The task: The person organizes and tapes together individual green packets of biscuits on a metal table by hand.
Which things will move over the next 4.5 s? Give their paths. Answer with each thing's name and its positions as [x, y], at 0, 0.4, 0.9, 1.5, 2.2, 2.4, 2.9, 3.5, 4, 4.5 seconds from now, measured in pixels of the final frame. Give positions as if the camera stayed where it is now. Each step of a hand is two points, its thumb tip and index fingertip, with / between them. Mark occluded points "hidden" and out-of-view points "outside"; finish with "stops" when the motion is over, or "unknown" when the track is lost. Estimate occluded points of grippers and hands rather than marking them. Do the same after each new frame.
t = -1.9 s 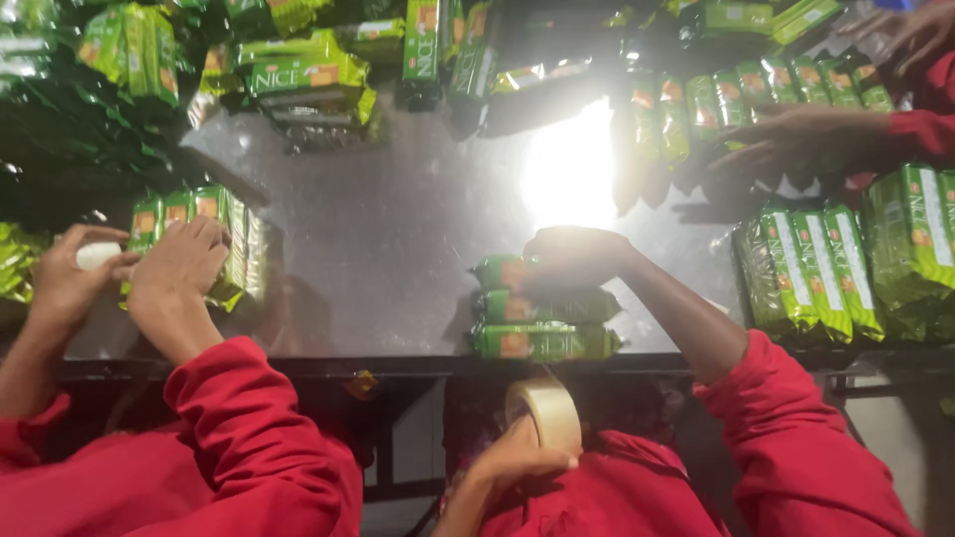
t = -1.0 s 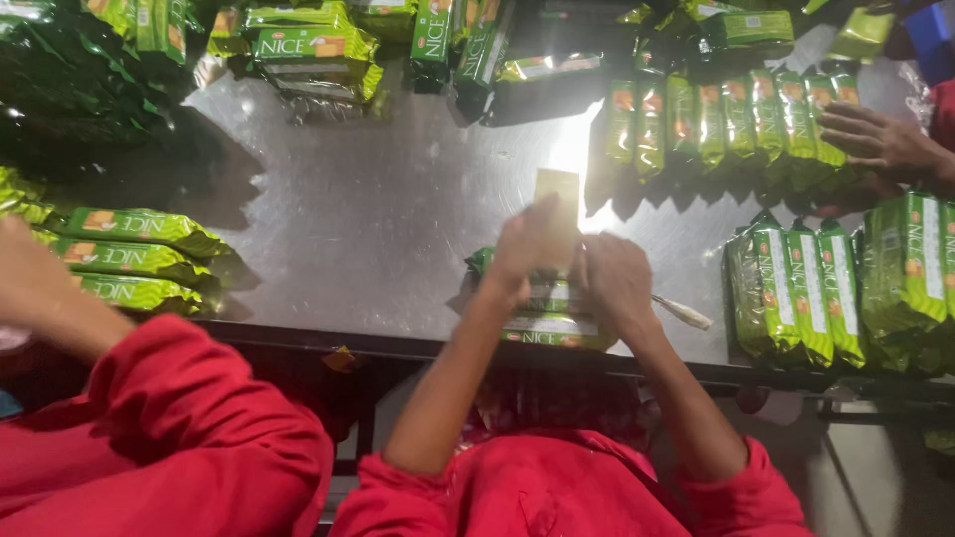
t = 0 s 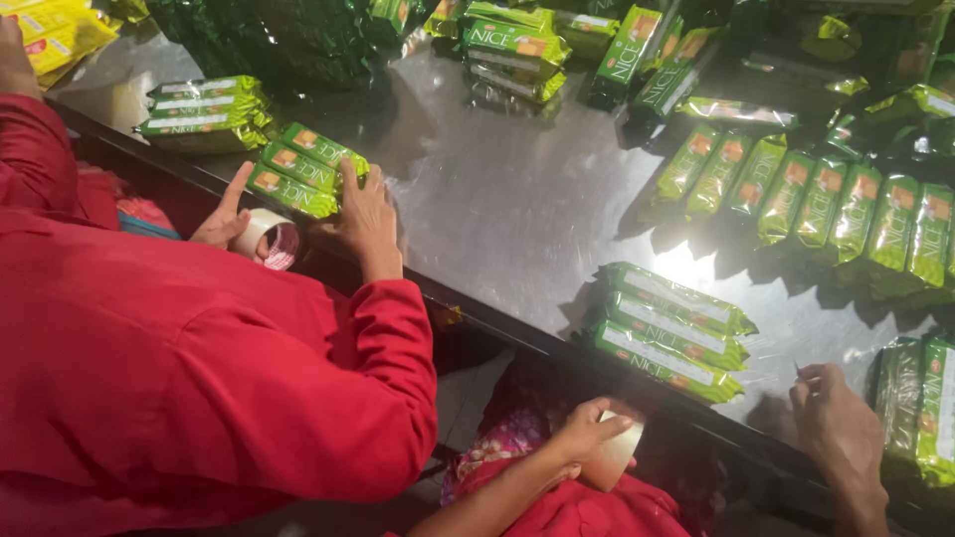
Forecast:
roll of clear tape: [612, 447] [598, 437] [585, 430] [600, 416] [588, 407] [593, 411] [571, 413] [588, 410] [600, 448] [623, 429]
small white-handled knife: [801, 376] [814, 362] [834, 338] stops
bundle of three green biscuit packets: [671, 331] [671, 331] [687, 311] outside outside stops
bundle of three green biscuit packets: hidden hidden hidden hidden [730, 190] [716, 219] [705, 172] [698, 323] [686, 327] [683, 318]
left hand: [629, 417]/[627, 414] [615, 405]/[623, 408] [595, 420]/[598, 426] [595, 413]/[604, 422] [584, 416]/[589, 418] [594, 422]/[599, 419] [570, 432]/[572, 425] [585, 428]/[594, 422] [602, 467]/[608, 463] [601, 436]/[625, 387]
right hand: [798, 383]/[809, 376] [665, 405]/[658, 391] [690, 376]/[707, 280] outside [730, 272]/[714, 245] [710, 289]/[689, 273] [657, 145]/[712, 94] [643, 390]/[629, 343] [646, 377]/[653, 290] [641, 413]/[646, 398]

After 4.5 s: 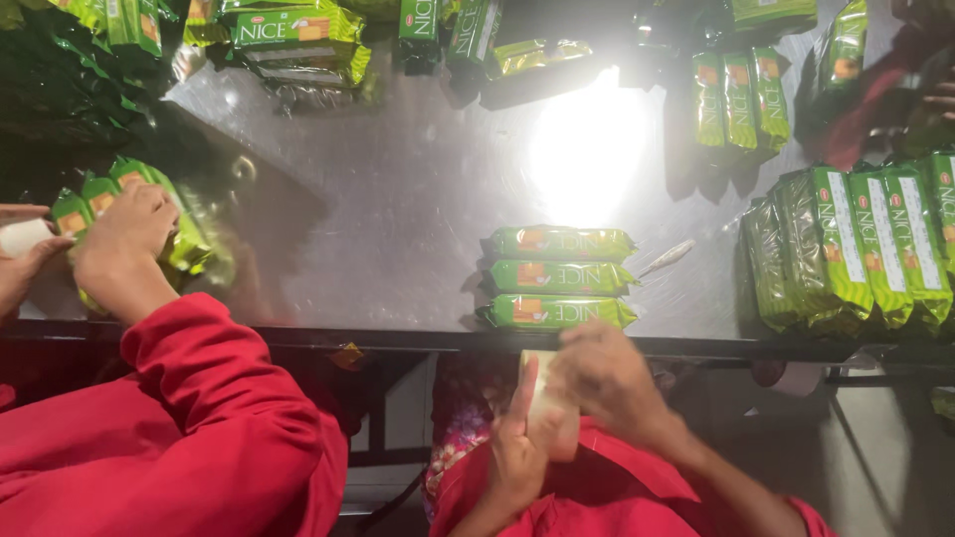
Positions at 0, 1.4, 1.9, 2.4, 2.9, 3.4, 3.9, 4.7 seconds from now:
roll of clear tape: [548, 403] [568, 157] [549, 299] [539, 396] [535, 402] [512, 411] [494, 423] [440, 274]
small white-handled knife: [667, 257] [667, 257] [667, 257] [659, 239] [666, 254] [672, 268] [677, 281] [677, 281]
bundle of three green biscuit packets: [558, 277] [584, 263] [523, 284] [544, 272] [544, 272] [544, 272] [534, 262] outside
left hand: [530, 418]/[535, 361] [550, 102]/[593, 114] [550, 310]/[560, 305] [542, 383]/[524, 376] [535, 377]/[540, 374] [511, 390]/[516, 390] [495, 402]/[502, 401] [485, 290]/[486, 277]
right hand: [554, 386]/[552, 371] [585, 307]/[549, 267] [565, 271]/[571, 260] [656, 249]/[654, 223] [615, 358]/[595, 337] [660, 282]/[663, 249] [529, 317]/[501, 226] [842, 164]/[873, 152]

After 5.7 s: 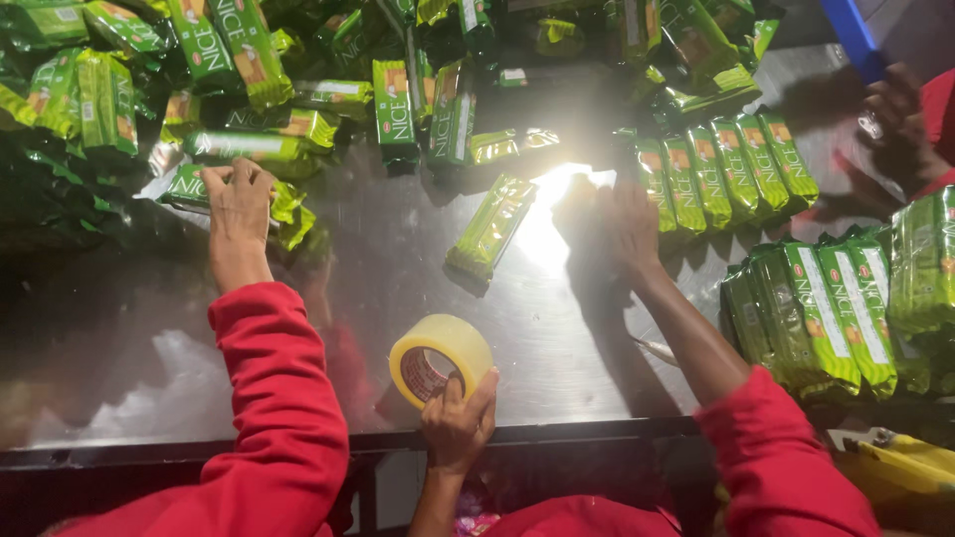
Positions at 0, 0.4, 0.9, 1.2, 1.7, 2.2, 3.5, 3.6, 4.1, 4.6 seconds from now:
roll of clear tape: [442, 362] [441, 361] [391, 387] [413, 478] [496, 520] [532, 503] [510, 246] [517, 264] [549, 482] [544, 474]
bundle of three green biscuit packets: [642, 186] [658, 182] [531, 369] [531, 389] [536, 371] [536, 371] [536, 345] [520, 346] [549, 354] [549, 344]
left hand: [489, 390]/[494, 369] [489, 389]/[495, 368] [416, 409]/[410, 398] [421, 504]/[425, 488] [495, 534]/[505, 508] [564, 523]/[492, 465] [526, 248]/[510, 198] [548, 281]/[533, 225] [556, 454]/[552, 438] [548, 441]/[547, 430]
right hand: [589, 217]/[602, 199] [613, 194]/[659, 149] [549, 437]/[495, 349] [529, 423]/[502, 347] [569, 467]/[559, 424] [555, 288]/[564, 280] [531, 397]/[520, 365] [567, 367]/[556, 334] [573, 342]/[574, 320] [645, 337]/[643, 326]

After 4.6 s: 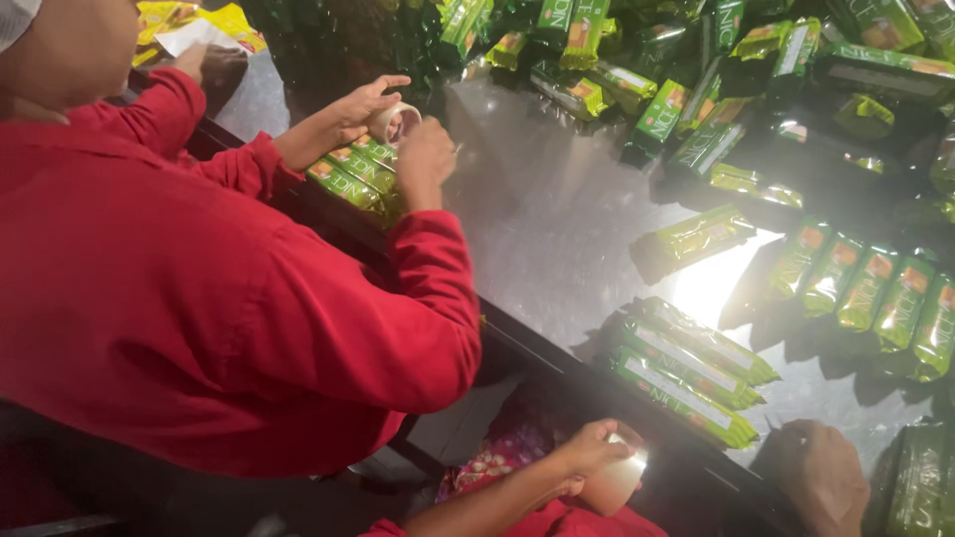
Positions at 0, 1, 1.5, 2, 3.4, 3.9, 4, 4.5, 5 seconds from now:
roll of clear tape: [613, 473] [580, 467] [569, 443] [595, 423] [814, 375] [734, 350] [694, 317] [578, 277] [574, 360]
bundle of three green biscuit packets: [689, 373] [704, 360] [721, 342] outside hidden hidden hidden hidden hidden
large stack of green biscuit bundles: [922, 485] [922, 485] [922, 485] [922, 485] hidden hidden hidden [771, 321] [528, 64]
left hand: [636, 449]/[638, 442] [594, 452]/[593, 459] [574, 442]/[576, 447] [594, 429]/[598, 432] [818, 408]/[823, 403] [762, 372]/[760, 363] [720, 338]/[719, 329] [601, 307]/[602, 300] [607, 381]/[616, 369]
right hand: [787, 434]/[790, 426] [664, 400]/[687, 345] [708, 386]/[744, 299] outside unknown

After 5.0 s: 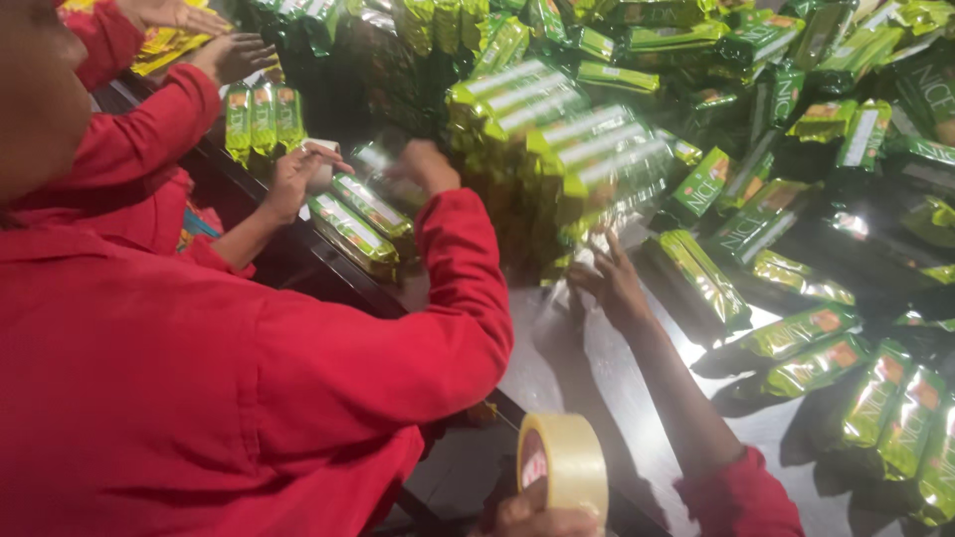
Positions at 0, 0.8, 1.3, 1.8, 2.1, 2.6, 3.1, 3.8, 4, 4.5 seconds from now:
roll of clear tape: [563, 473] [596, 375] [584, 372] [585, 367] [582, 367] [583, 367] [582, 369] outside outside outside
large stack of green biscuit bundles: [560, 164] [575, 150] stops
bundle of three green biscuit packets: hidden [824, 385] [809, 384] [692, 479] [690, 480] [706, 489] [702, 501] [703, 480] [704, 486] [706, 492]
left hand: [594, 504]/[604, 494] [619, 420]/[628, 410] [608, 418]/[617, 406] [605, 410]/[616, 403] [598, 406]/[605, 395] [600, 408]/[605, 394] [599, 403]/[604, 394] outside outside outside
right hand: [589, 264]/[603, 226] [863, 501]/[894, 494] [778, 352]/[854, 339] [685, 528]/[684, 438] [689, 465]/[699, 461] [720, 484]/[724, 464] [741, 483]/[745, 475] outside/[770, 522] outside/[760, 523] outside

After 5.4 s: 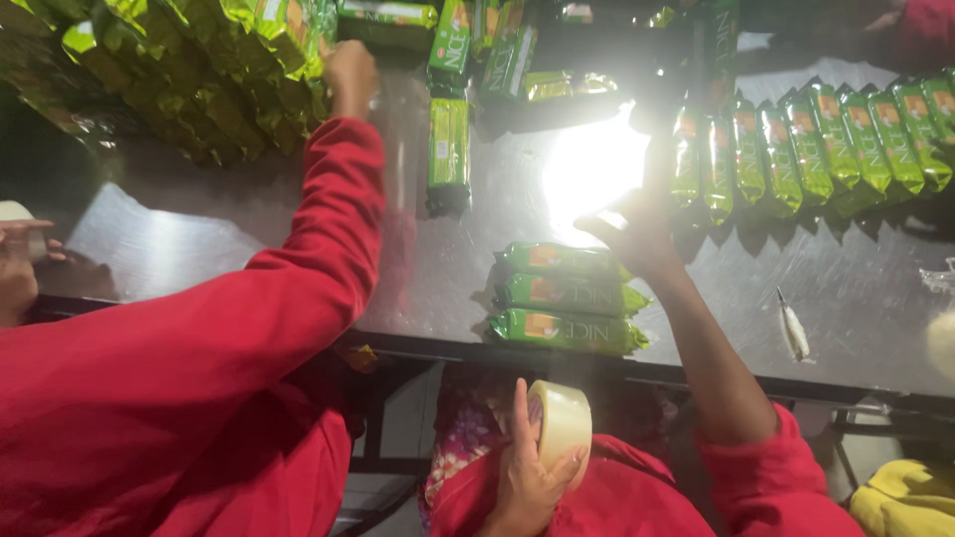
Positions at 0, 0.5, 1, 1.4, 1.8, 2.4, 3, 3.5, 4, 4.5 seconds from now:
roll of clear tape: [558, 430] [560, 413] [526, 250] [574, 214] [554, 411] [542, 413] [530, 417] [516, 424] [506, 360] [463, 287]
small white-handled knife: [792, 327] [792, 327] [792, 327] [792, 327] [792, 327] [759, 299] [684, 311] [695, 292] hidden hidden
bundle of three green biscuit packets: [567, 298] [578, 303] [603, 376] [556, 290] [559, 295] [563, 287] [563, 287] [563, 271] [771, 248] [881, 290]
left hand: [583, 449]/[517, 381] [589, 454]/[591, 437] [456, 216]/[533, 222] [571, 194]/[586, 200] [557, 405]/[566, 399] [547, 386]/[548, 384] [532, 393]/[535, 400] [522, 401]/[524, 411] [522, 400]/[532, 401] [496, 317]/[499, 304]
right hand: [588, 226]/[603, 215] [566, 269]/[551, 243] [622, 419]/[573, 379] [598, 287]/[594, 277] [600, 256]/[604, 270] [759, 293]/[764, 292] [686, 324]/[684, 315] [550, 337]/[534, 265] [719, 270]/[795, 214] [600, 134]/[653, 89]

